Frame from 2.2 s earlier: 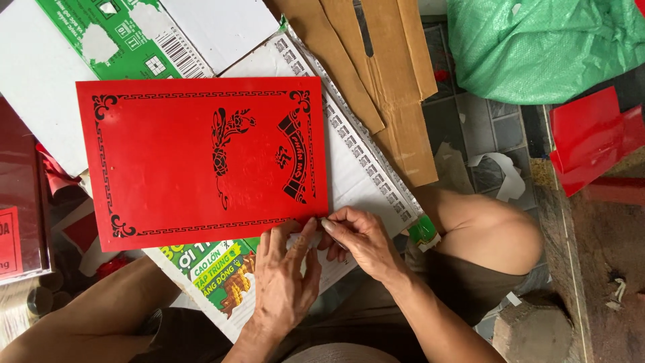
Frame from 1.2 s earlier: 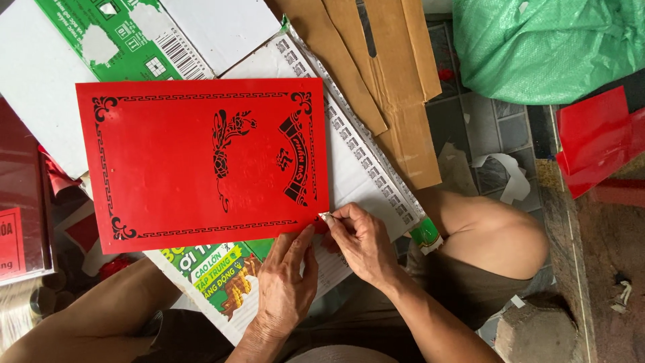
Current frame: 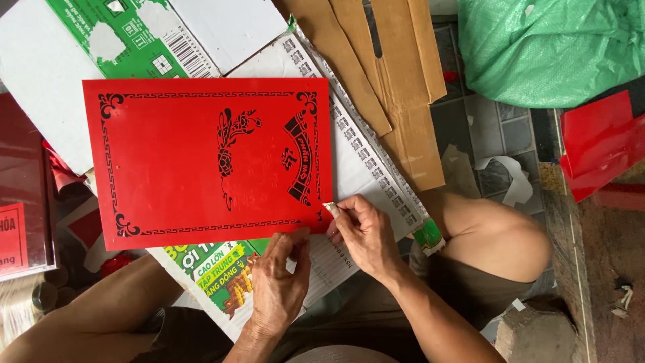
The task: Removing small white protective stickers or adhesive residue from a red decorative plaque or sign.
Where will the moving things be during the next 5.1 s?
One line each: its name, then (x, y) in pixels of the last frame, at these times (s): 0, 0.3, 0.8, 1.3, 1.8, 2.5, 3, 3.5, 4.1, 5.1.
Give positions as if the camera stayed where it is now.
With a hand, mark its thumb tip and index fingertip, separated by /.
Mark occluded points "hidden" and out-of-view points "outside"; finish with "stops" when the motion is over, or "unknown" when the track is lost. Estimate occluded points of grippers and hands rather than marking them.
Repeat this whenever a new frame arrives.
small wrapped metal blade: (331, 209) (329, 206) (324, 206) (317, 213) (316, 209) (342, 221) (331, 219) (327, 221) (323, 234) (325, 219)
left hand: (303, 248)/(305, 236) (308, 240)/(310, 217) (314, 240)/(315, 205) (301, 242)/(306, 211) (300, 246)/(298, 209) (312, 226)/(312, 215) (295, 276)/(289, 274) (307, 255)/(309, 228) (309, 261)/(308, 231) (306, 247)/(308, 225)
right hand: (333, 213)/(332, 213) (332, 210)/(333, 213) (329, 209)/(326, 215) (322, 213)/(319, 219) (318, 211)/(315, 216) (346, 223)/(343, 228) (331, 223)/(330, 226) (330, 223)/(331, 227) (331, 232)/(326, 239) (327, 221)/(327, 226)

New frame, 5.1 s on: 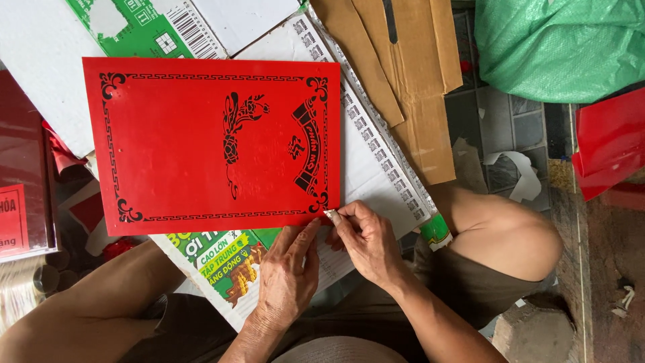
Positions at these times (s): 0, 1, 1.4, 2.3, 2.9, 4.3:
red plaque with black ornaments: (218, 145) (218, 145) (218, 145) (240, 184) (237, 206) (259, 172)
small wrapped metal blade: (332, 215) (314, 272) (363, 232) (378, 204) (371, 199) (411, 189)
flattened white and green Milo carton: (232, 111) (232, 111) (232, 111) (232, 111) (232, 111) (284, 166)
left hand: (312, 243)/(315, 220) (302, 273)/(299, 271) (231, 294)/(218, 267) (156, 259)/(132, 220) (172, 302)/(166, 264) (165, 227)/(161, 210)
right hand: (334, 217)/(334, 222) (320, 271)/(320, 278) (365, 236)/(360, 236) (386, 207)/(384, 203) (381, 203)/(376, 202) (418, 191)/(413, 194)

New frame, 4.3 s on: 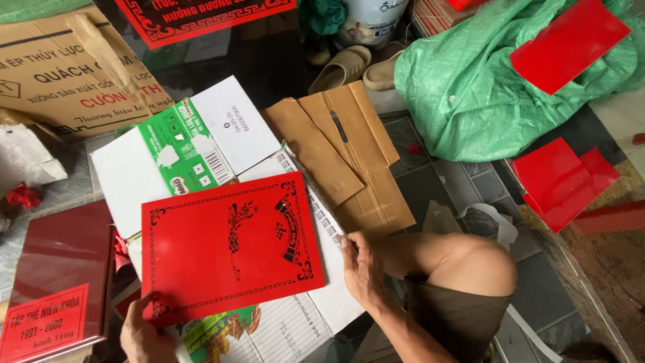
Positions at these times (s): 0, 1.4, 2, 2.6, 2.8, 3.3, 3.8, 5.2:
red plaque with black ornaments: (230, 248) (232, 242) (250, 239) (260, 234) (262, 231) (271, 220) (258, 247) (236, 242)
small wrapped metal blade: (342, 240) hidden hidden hidden hidden hidden hidden (325, 262)
flattened white and green Milo carton: (237, 232) (296, 203) (260, 224) (261, 215) (259, 209) (268, 202) (256, 238) (242, 207)
flattened brown cardboard sheet: (338, 161) (338, 161) (284, 190) (289, 188) (286, 186) (286, 183) (259, 221) (224, 197)
left hand: (154, 307)/(153, 293) (144, 321)/(129, 308) (166, 323)/(173, 320) (131, 351)/(135, 346) (120, 360)/(125, 351) (125, 346)/(129, 336) (171, 325)/(178, 317) (146, 308)/(151, 300)
right hand: (345, 240)/(346, 245) (406, 190)/(413, 197) (409, 201)/(416, 205) (424, 188)/(431, 190) (420, 186)/(427, 187) (421, 188)/(428, 190) (384, 232)/(392, 234) (333, 268)/(328, 267)

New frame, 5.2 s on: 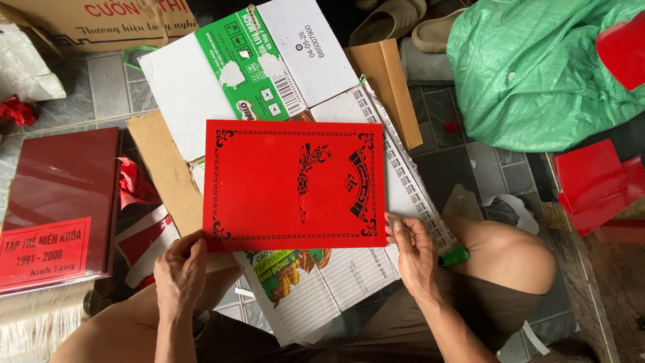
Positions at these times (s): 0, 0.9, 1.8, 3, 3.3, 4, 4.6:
red plaque with black ornaments: (294, 186) (293, 172) stops
small wrapped metal blade: (389, 218) (351, 220) (336, 208) (331, 215) (335, 237) (327, 213) (324, 215)
left hand: (200, 240)/(201, 233) (328, 280)/(329, 255) (327, 244)/(323, 216) (323, 239)/(320, 212) (306, 250)/(302, 250) (315, 241)/(314, 219) (316, 236)/(312, 213)
right hand: (399, 224)/(391, 223) (356, 226)/(353, 225) (339, 211)/(342, 212) (335, 217)/(331, 222) (336, 239)/(334, 243) (329, 215)/(331, 218) (327, 218)/(324, 224)

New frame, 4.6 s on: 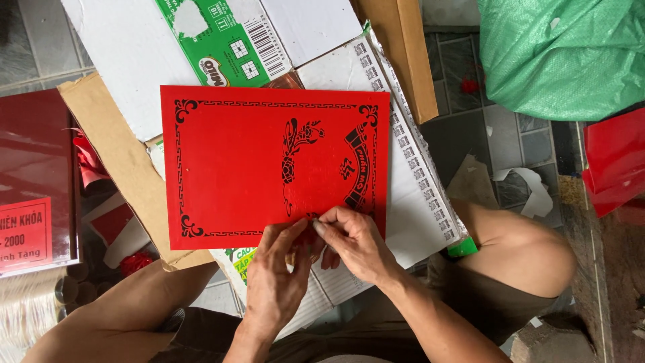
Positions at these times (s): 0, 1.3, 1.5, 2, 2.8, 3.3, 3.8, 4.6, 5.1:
small wrapped metal blade: (316, 223) (308, 221) (308, 215) (311, 218) (304, 218) (303, 217) (308, 218) (315, 219) (317, 224)
left hand: (305, 251)/(302, 222) (293, 255)/(295, 219) (289, 243)/(294, 213) (283, 227)/(292, 212) (292, 238)/(287, 222) (296, 235)/(288, 219) (294, 235)/(290, 218) (271, 221)/(269, 212) (287, 253)/(282, 250)
right hand: (319, 228)/(316, 234) (309, 224)/(308, 230) (311, 215)/(300, 221) (309, 210)/(303, 221) (303, 218)/(312, 222) (303, 219)/(312, 221) (305, 224)/(312, 228) (319, 223)/(323, 223) (319, 227)/(321, 227)

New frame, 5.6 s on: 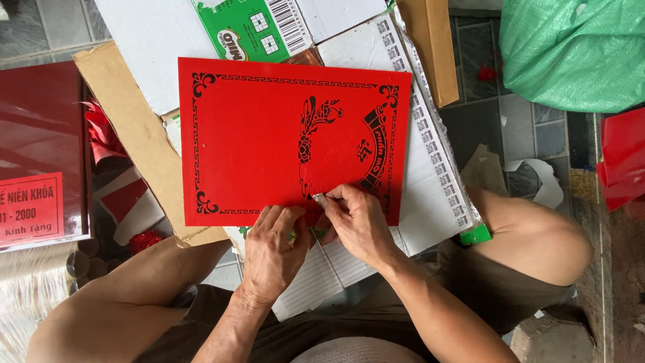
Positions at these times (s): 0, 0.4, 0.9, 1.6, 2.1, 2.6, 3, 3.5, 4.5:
small wrapped metal blade: (319, 199) (323, 200) (323, 183) (315, 185) (323, 191) (323, 193) (323, 194) (315, 189) (314, 188)
left hand: (299, 226)/(299, 213) (307, 222)/(310, 196) (297, 203)/(307, 177) (284, 168)/(279, 172) (273, 259)/(278, 230) (287, 234)/(286, 204) (291, 235)/(290, 222) (293, 221)/(293, 197) (297, 215)/(302, 183)
right hand: (320, 201)/(320, 206) (325, 199)/(318, 205) (324, 175)/(319, 186) (317, 187)/(318, 191) (325, 194)/(324, 196) (319, 212)/(320, 208) (325, 201)/(325, 201) (319, 190)/(320, 195) (318, 188)/(315, 195)

